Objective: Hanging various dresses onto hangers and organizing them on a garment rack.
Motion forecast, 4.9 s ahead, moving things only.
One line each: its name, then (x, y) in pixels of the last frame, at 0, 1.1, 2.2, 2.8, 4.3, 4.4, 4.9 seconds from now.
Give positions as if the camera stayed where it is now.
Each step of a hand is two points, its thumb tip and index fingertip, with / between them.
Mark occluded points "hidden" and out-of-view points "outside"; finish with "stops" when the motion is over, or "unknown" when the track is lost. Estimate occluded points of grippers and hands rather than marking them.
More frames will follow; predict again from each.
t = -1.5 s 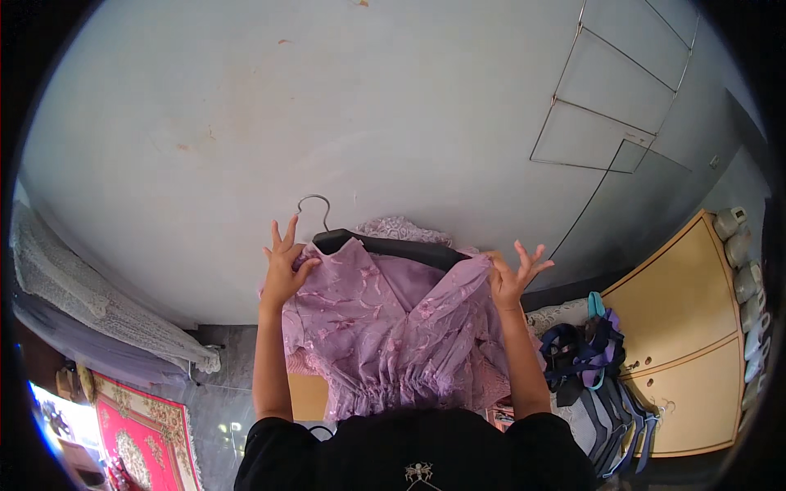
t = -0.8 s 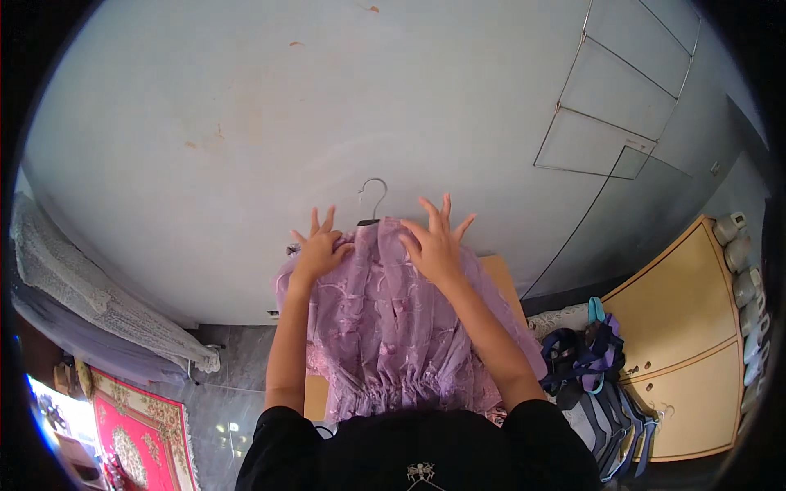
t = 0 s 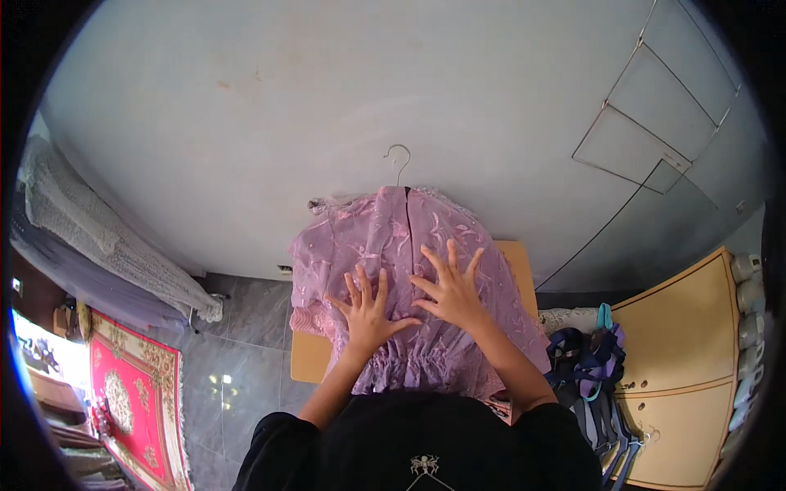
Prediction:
lilac embroidered dress: (405, 295) (404, 303) (410, 300) (411, 300) (398, 279) (397, 277) (408, 287)
right hand: (415, 304)/(413, 281) (418, 291)/(419, 281) (420, 286)/(424, 283) (418, 292)/(420, 285) (424, 203)/(430, 204) (426, 193)/(431, 193) (432, 190)/(432, 183)

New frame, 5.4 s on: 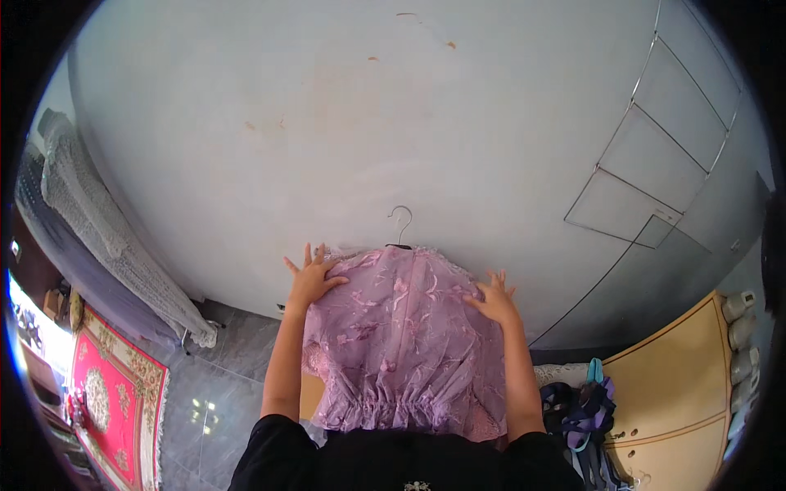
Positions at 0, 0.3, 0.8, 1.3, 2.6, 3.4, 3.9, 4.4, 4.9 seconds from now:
lilac embroidered dress: (405, 344) (401, 349) (390, 349) (393, 349) (429, 426) (418, 419) (418, 414) (420, 422) (439, 455)
black hanger with metal hook: (398, 247) (391, 256) (391, 258) (410, 249) (468, 336) (423, 319) (422, 320) (446, 334) (494, 397)
left hand: (348, 280)/(337, 263) (333, 291)/(328, 272) (335, 296)/(327, 277) (321, 279)/(314, 259) (396, 340)/(376, 307) (361, 339)/(342, 326) (363, 334)/(346, 318) (374, 349)/(360, 329) (356, 371)/(342, 328)
right hand: (465, 295)/(476, 282) (471, 304)/(480, 289) (405, 236)/(407, 219) (426, 209)/(434, 208) (511, 293)/(525, 294) (484, 344)/(487, 342) (482, 360)/(488, 351) (514, 373)/(527, 332) (565, 340)/(562, 340)

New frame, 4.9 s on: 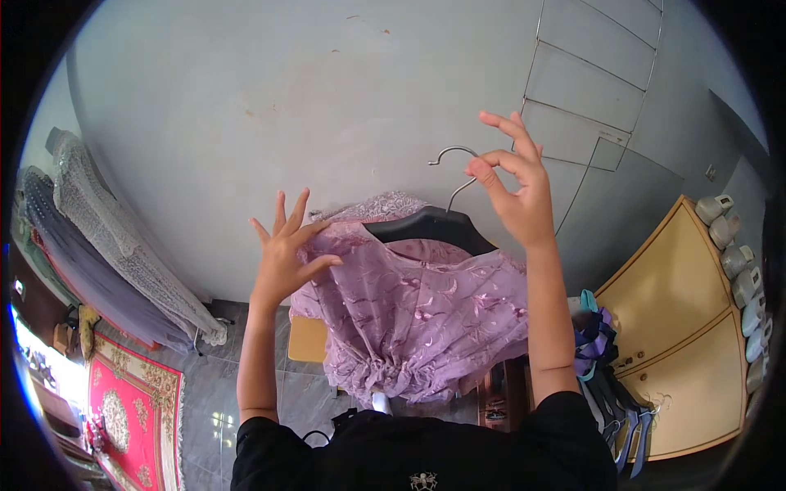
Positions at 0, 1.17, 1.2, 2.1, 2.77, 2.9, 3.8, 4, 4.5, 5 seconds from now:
lilac embroidered dress: (415, 317) (475, 406) (475, 407) (498, 425) (527, 441) (515, 437) (468, 452) (456, 463) outside outside
black hanger with metal hook: (436, 226) (528, 337) (529, 341) (580, 364) (583, 369) (566, 369) (527, 401) (519, 419) (527, 470) outside
left hand: (340, 260)/(327, 225) (362, 360)/(352, 320) (366, 359)/(358, 320) (407, 370)/(398, 337) (446, 450)/(428, 415) (439, 436)/(418, 397) (411, 389)/(407, 361) (419, 397)/(422, 368) (445, 419)/(443, 397) (492, 451)/(508, 437)
right hand: (471, 165)/(475, 174) (592, 279)/(590, 282) (591, 284)/(590, 286) (648, 324)/(641, 319) (641, 313)/(636, 309) (623, 314)/(621, 312) (583, 385)/(584, 382) (577, 408)/(577, 405) (580, 482)/(585, 478) outside

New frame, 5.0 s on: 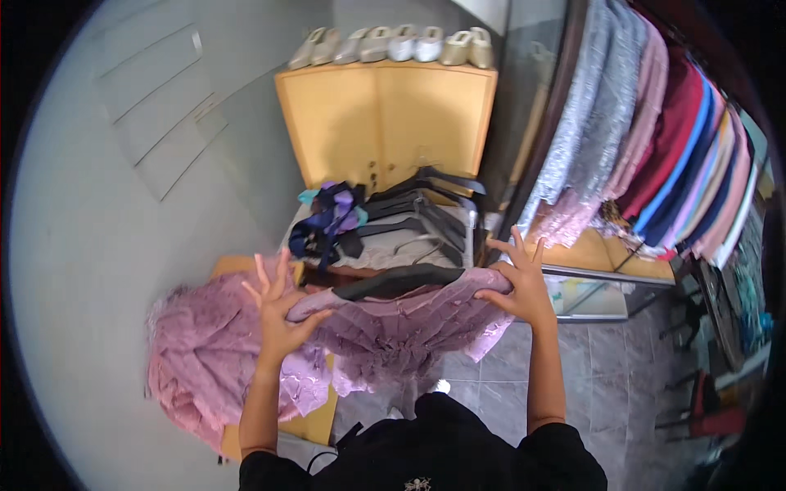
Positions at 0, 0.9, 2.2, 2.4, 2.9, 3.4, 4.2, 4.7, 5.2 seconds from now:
lilac embroidered dress: (399, 334) (589, 302) (704, 176) (686, 142) (656, 113) (652, 104) (644, 109) (646, 103) (652, 98)
black hanger with metal hook: (405, 279) (639, 243) (730, 103) (705, 67) (667, 28) (656, 16) (642, 19) (636, 16) hidden
left hand: (328, 314)/(318, 299) (582, 229)/(572, 209) (696, 96)/(698, 65) (664, 50)/(657, 31) (649, 36)/(648, 28) (647, 38)/(645, 31) (647, 39)/(646, 32) (652, 39)/(657, 31) (654, 41)/(660, 30)
right hand: (478, 298)/(491, 275) (664, 310)/(676, 314) unknown

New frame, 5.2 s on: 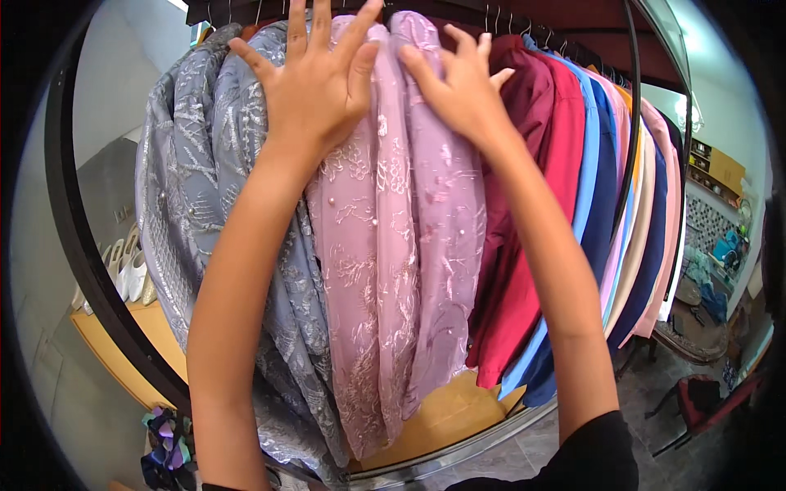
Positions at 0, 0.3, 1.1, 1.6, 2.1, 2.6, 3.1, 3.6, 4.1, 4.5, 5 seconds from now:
lilac embroidered dress: (442, 215) (445, 246) (445, 246) (445, 246) hidden hidden hidden hidden hidden hidden hidden
left hand: (363, 49)/outside (380, 58)/outside (263, 379)/(201, 316) unknown
right hand: (401, 58)/(426, 47) (430, 114)/(448, 117) (314, 349)/(300, 324) outside unknown

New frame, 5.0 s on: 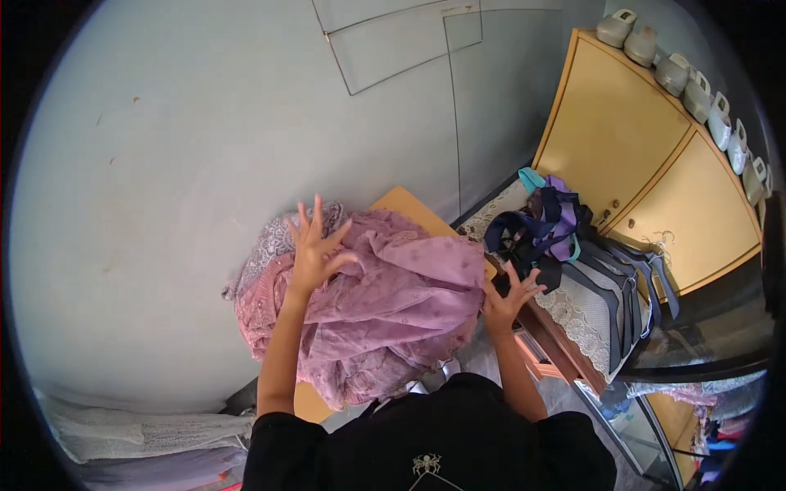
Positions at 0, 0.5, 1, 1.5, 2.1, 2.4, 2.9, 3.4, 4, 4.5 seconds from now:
mauve dotted dress: (387, 301) (422, 316) (447, 313) (449, 282) (443, 290) (437, 294) (414, 286) (372, 289) (350, 302) (361, 297)
left hand: (361, 261)/(353, 227) (440, 301)/(453, 263) (467, 267)/(466, 226) (427, 190)/(425, 185) (443, 256)/(390, 203) (430, 225)/(364, 206) (329, 213)/(327, 185) (223, 264)/(241, 235) (199, 314)/(199, 284) (224, 277)/(221, 269)
right hand: (488, 285)/(481, 284) (529, 274)/(524, 274) (554, 222)/(554, 227) (570, 184)/(568, 180) (476, 137)/(475, 142) (460, 145)/(459, 151) (432, 254)/(422, 250) (385, 269)/(386, 245) (397, 226)/(395, 223) (372, 209)/(373, 194)

